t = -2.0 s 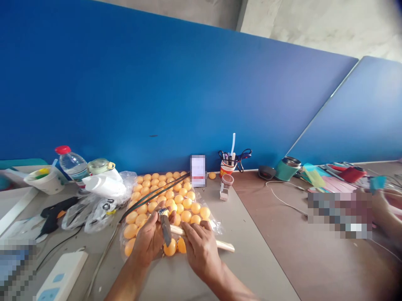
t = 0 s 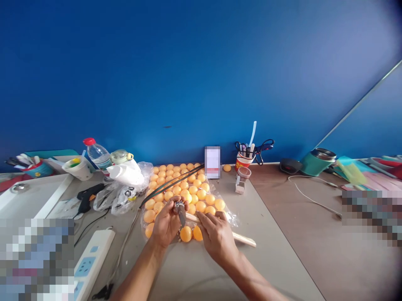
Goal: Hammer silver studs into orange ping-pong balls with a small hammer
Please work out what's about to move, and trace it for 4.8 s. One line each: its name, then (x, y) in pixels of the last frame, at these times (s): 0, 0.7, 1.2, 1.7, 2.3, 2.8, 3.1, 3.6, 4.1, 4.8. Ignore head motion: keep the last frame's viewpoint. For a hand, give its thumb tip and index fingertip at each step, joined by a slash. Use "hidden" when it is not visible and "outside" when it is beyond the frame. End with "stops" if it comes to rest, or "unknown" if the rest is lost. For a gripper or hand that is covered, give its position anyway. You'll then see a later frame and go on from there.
small hammer with wooden handle: (217, 228) (231, 217) (254, 217) (253, 216) (251, 218) stops
orange ping-pong ball with silver studs: (179, 207) (175, 206) (174, 212) (175, 214) (174, 212) (182, 217) hidden hidden hidden (178, 205)
left hand: (175, 201)/(177, 198) (178, 205)/(178, 199) (177, 204)/(176, 205) (179, 204)/(177, 208) (183, 207)/(182, 213) (189, 215)/(191, 217) (191, 215)/(192, 214) (185, 215)/(189, 201) (184, 213)/(186, 199) (183, 206)/(178, 196)
right hand: (202, 221)/(195, 214) (219, 207)/(212, 200) (239, 200)/(234, 196) (235, 202)/(231, 200) (235, 199)/(230, 195) (202, 221)/(195, 220) (200, 222)/(193, 221) (189, 239)/(178, 236) (199, 229)/(193, 234) (203, 221)/(200, 222)

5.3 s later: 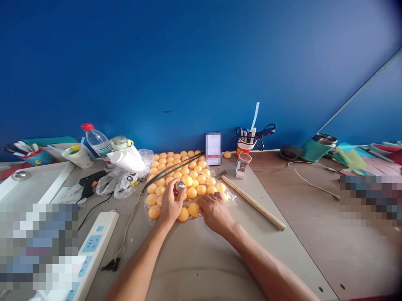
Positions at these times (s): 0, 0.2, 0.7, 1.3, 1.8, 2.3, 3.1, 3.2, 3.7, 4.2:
left hand: (184, 187)/(180, 181) (184, 187)/(181, 180) (184, 188)/(181, 182) (184, 188)/(182, 180) (185, 189)/(183, 181) (180, 183)/(180, 178) (174, 180)/(184, 180) stops
right hand: (203, 206)/(201, 209) (202, 206)/(194, 204) (202, 203)/(198, 204) (199, 213)/(200, 218) (196, 215)/(195, 219) (200, 203)/(198, 209) (204, 197)/(200, 200) (205, 196)/(202, 200) stops

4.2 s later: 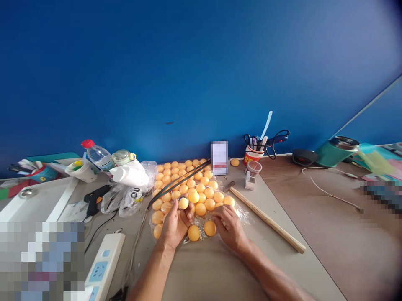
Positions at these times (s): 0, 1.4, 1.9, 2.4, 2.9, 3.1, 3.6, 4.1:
orange ping-pong ball with silver studs: (183, 202) (186, 214) (188, 209) (189, 208) stops
left hand: (179, 198)/(187, 197) (187, 207)/(188, 205) (187, 205)/(189, 201) (191, 211)/(191, 200) (191, 212)/(190, 199) (191, 213)/(190, 200) (189, 210)/(190, 196) (190, 208)/(192, 193)
right hand: (216, 215)/(214, 220) (200, 210)/(198, 215) (204, 209)/(201, 214) (204, 208)/(202, 212) (205, 210)/(202, 211) (207, 210)/(201, 211) (206, 209)/(201, 209) (203, 209)/(201, 210)

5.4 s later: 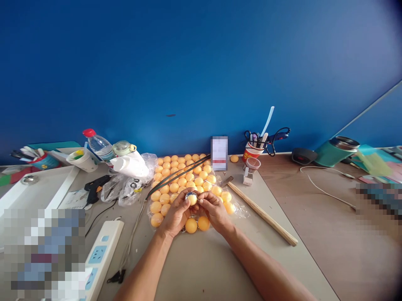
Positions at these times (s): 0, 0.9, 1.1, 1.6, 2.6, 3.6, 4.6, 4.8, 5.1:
right hand: (200, 200)/(200, 200) (200, 200)/(201, 202) (208, 199)/(208, 200) (213, 199)/(212, 199) (210, 194)/(212, 193) (211, 197)/(213, 195) (208, 199)/(208, 197) (206, 199)/(207, 199) (203, 201)/(204, 201)

